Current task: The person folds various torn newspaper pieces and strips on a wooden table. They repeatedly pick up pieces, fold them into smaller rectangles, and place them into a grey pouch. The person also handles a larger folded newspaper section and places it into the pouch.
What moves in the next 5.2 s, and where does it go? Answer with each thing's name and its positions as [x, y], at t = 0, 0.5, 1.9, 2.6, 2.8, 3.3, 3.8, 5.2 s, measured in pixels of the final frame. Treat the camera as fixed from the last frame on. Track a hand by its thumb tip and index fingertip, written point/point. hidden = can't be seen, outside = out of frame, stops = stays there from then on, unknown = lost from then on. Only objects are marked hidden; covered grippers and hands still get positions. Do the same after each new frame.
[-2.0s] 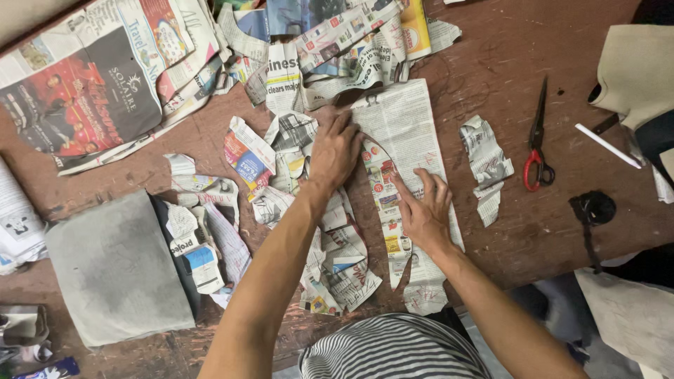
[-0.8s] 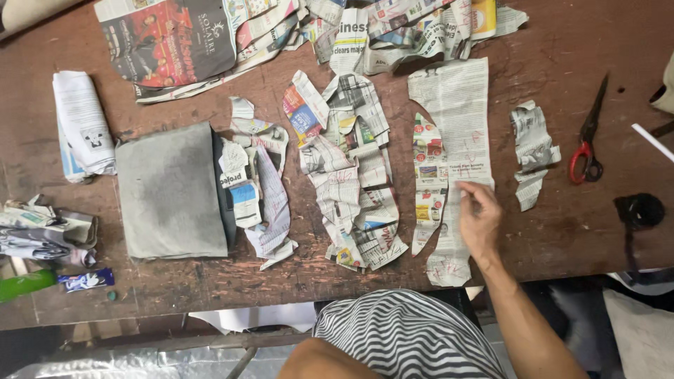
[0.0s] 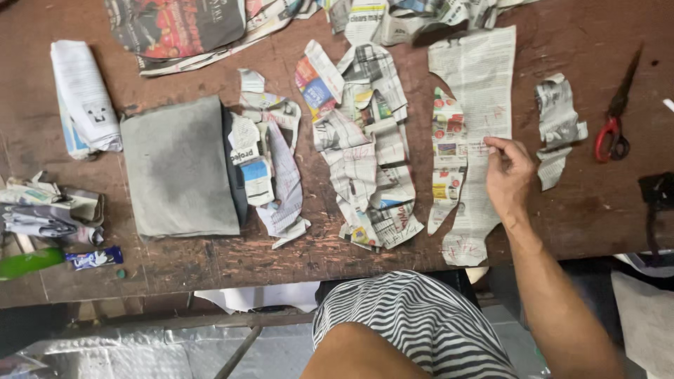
newspaper piece with blue patch and bold lettering: [251, 161] [251, 161] [241, 161] [246, 175] [262, 163] [288, 179] [264, 179] [294, 186]
left hand: [371, 218]/[372, 203] [385, 251]/[392, 234] [243, 169]/[221, 158] [216, 178]/[216, 175] [234, 173]/[232, 172] [285, 201]/[282, 196] [268, 184]/[239, 182] [293, 193]/[255, 178]
right hand: [494, 151]/[488, 140] [499, 137]/[494, 129] [315, 201]/[308, 190] [296, 171]/[291, 162] [301, 170]/[298, 167] [329, 178]/[323, 167] [398, 174]/[394, 162] [384, 191]/[378, 177]

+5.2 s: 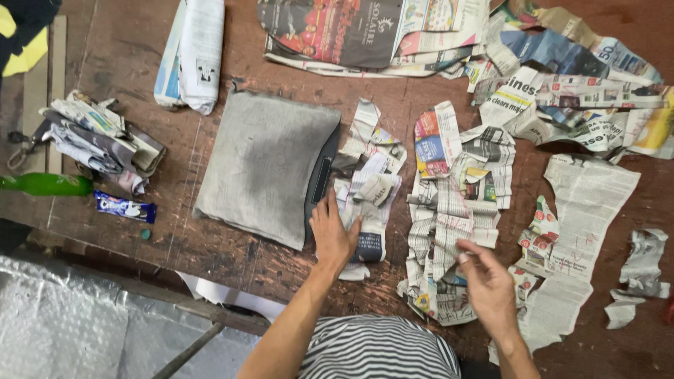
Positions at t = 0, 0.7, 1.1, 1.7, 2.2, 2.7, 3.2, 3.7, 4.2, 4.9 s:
small grey crumpled newspaper piece: [640, 276] [640, 276] [640, 276] [640, 276] [640, 276] [640, 276] [640, 276] outside outside hidden
newspaper piece with blue patch and bold lettering: [369, 216] [381, 222] [373, 222] [369, 230] [375, 222] [367, 210] [384, 213] [399, 219] [389, 229] [389, 229]
pale lavender curved paper piece: [377, 200] [367, 205] [382, 199] [368, 204] [366, 209] [353, 215] [365, 213] [376, 216] [376, 234] [376, 234]
left hand: [359, 220]/[330, 190] [359, 217]/[339, 197] [358, 214]/[350, 206] [354, 226]/[342, 200] [345, 217]/[352, 218] [355, 223]/[346, 209] [356, 220]/[337, 193] [353, 207]/[331, 186] [318, 203]/[318, 193] [488, 275]/[492, 281]
right hand: [462, 262]/[459, 245] [383, 242]/[395, 213] [380, 239]/[383, 216] [400, 250]/[389, 222] [370, 242]/[372, 231] [374, 230]/[377, 235] [533, 266]/[535, 254] [647, 283]/outside [604, 283]/[618, 275] [542, 295]/[552, 283]

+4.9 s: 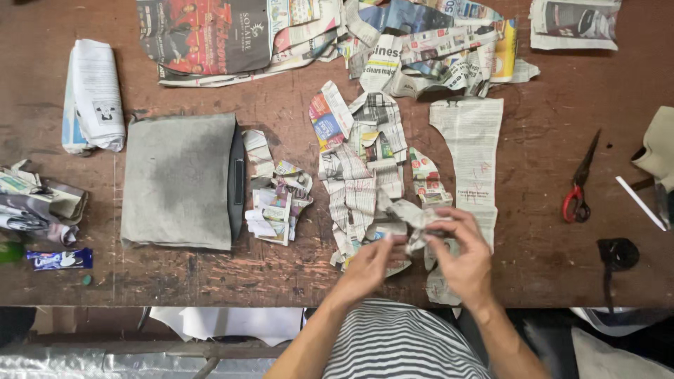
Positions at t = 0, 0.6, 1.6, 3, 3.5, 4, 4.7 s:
small grey crumpled newspaper piece: [419, 223] [407, 231] [470, 176] hidden hidden hidden hidden
newspaper piece with blue patch and bold lettering: [273, 213] [273, 213] [273, 213] [275, 220] [273, 229] [278, 234] [275, 236]
pale lavender curved paper piece: [258, 220] [258, 220] [258, 220] [260, 205] stops
newspaper piece with red CityMall logo: hidden hidden hidden [383, 191] [382, 188] [420, 175] [429, 176]
left hand: [389, 236]/[400, 243] [360, 192]/[368, 192] [396, 241]/[407, 249] [251, 213]/[263, 202] [256, 222]/[259, 212] [263, 220]/[267, 211] [261, 222]/[269, 211]
right hand: [425, 237]/[427, 224] [406, 262]/[401, 248] [457, 229]/[461, 216] [440, 209]/[438, 203] [384, 198]/[390, 175] [432, 175]/[435, 149] [440, 191]/[446, 149]

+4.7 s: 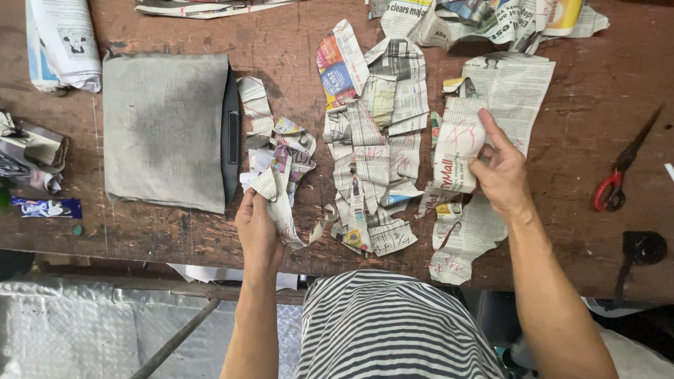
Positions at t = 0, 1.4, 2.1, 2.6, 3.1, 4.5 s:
newspaper piece with blue patch and bold lettering: [278, 205] [274, 202] [291, 190] [298, 181] [267, 180] [267, 180]
pale lavender curved paper piece: [256, 172] [261, 169] [265, 168] [252, 178] [252, 187] [252, 187]
newspaper piece with red CityMall logo: [458, 145] [474, 149] [597, 155] stops
narrow curved grey newspaper piece: hidden hidden hidden [374, 164] [419, 158] [419, 156]
long newspaper cutout with dark photo at one end: [405, 121] [405, 121] [405, 121] [451, 111] [469, 118] [473, 113]
large text-covered newspaper cutout: [505, 142] [505, 142] [505, 142] [505, 142] [553, 153] [533, 159]
narrow newspaper cutout with colourful adverts: [445, 211] [445, 211] [445, 211] [445, 211] [528, 163] [489, 191]
left hand: [262, 190]/[271, 177] [257, 185]/[266, 175] [287, 168]/[297, 156] [304, 159]/[313, 147] [412, 127]/[405, 120] [414, 204]/[420, 132]
right hand: [468, 161]/[483, 111] [485, 151]/[491, 124] [542, 146]/[548, 129] [431, 186]/[436, 131] [450, 203]/[459, 134] [454, 156]/[447, 105]

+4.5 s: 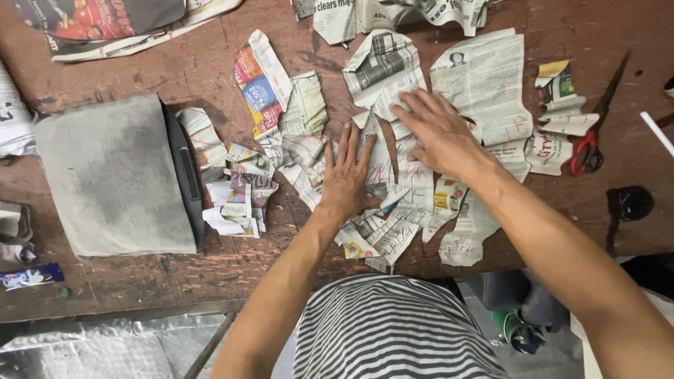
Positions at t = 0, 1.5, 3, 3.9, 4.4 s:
long tapered newspaper strip with red writing: hidden hidden [339, 170] [302, 227] [334, 211]
narrow curved grey newspaper piece: [376, 158] [369, 149] hidden [365, 150] [365, 150]
left hand: [379, 209]/[371, 135] [378, 203]/[366, 116] [290, 195]/[281, 190] [252, 207]/[231, 186] [253, 231]/[231, 213]
right hand: [409, 155]/[390, 105] [407, 177]/[380, 91] [357, 169]/[349, 142] [360, 251]/[355, 250] [416, 210]/[410, 192]

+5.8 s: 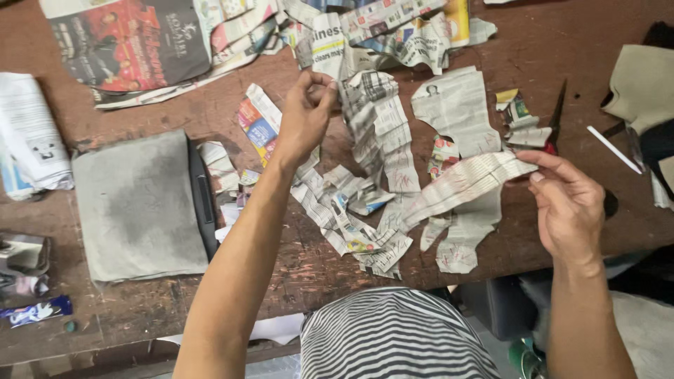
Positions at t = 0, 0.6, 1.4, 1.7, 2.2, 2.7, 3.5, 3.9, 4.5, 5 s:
long tapered newspaper strip with red writing: [458, 184] [450, 152] [493, 78] [381, 116] [353, 134] [349, 157] [346, 152] [344, 155] [358, 157] [359, 160]
narrow curved grey newspaper piece: [358, 126] [436, 88] [498, 33] [375, 96] hidden hidden hidden hidden hidden hidden
left hand: [336, 87]/[335, 86] [436, 69]/[429, 61] outside [332, 29]/[329, 3] [264, 108]/[258, 94] [251, 140]/[250, 121] [240, 160]/[235, 144] [245, 168]/[240, 155] [268, 177]/[256, 160] [261, 176]/[253, 163]
right hand: [533, 178]/[525, 160] [467, 114]/[475, 99] [482, 85]/[512, 8] [402, 177]/[394, 133] [418, 152]/[411, 148] [424, 187]/[418, 168] [435, 165]/[433, 151] [435, 164]/[433, 154] [453, 154]/[447, 150] [445, 159]/[442, 156]

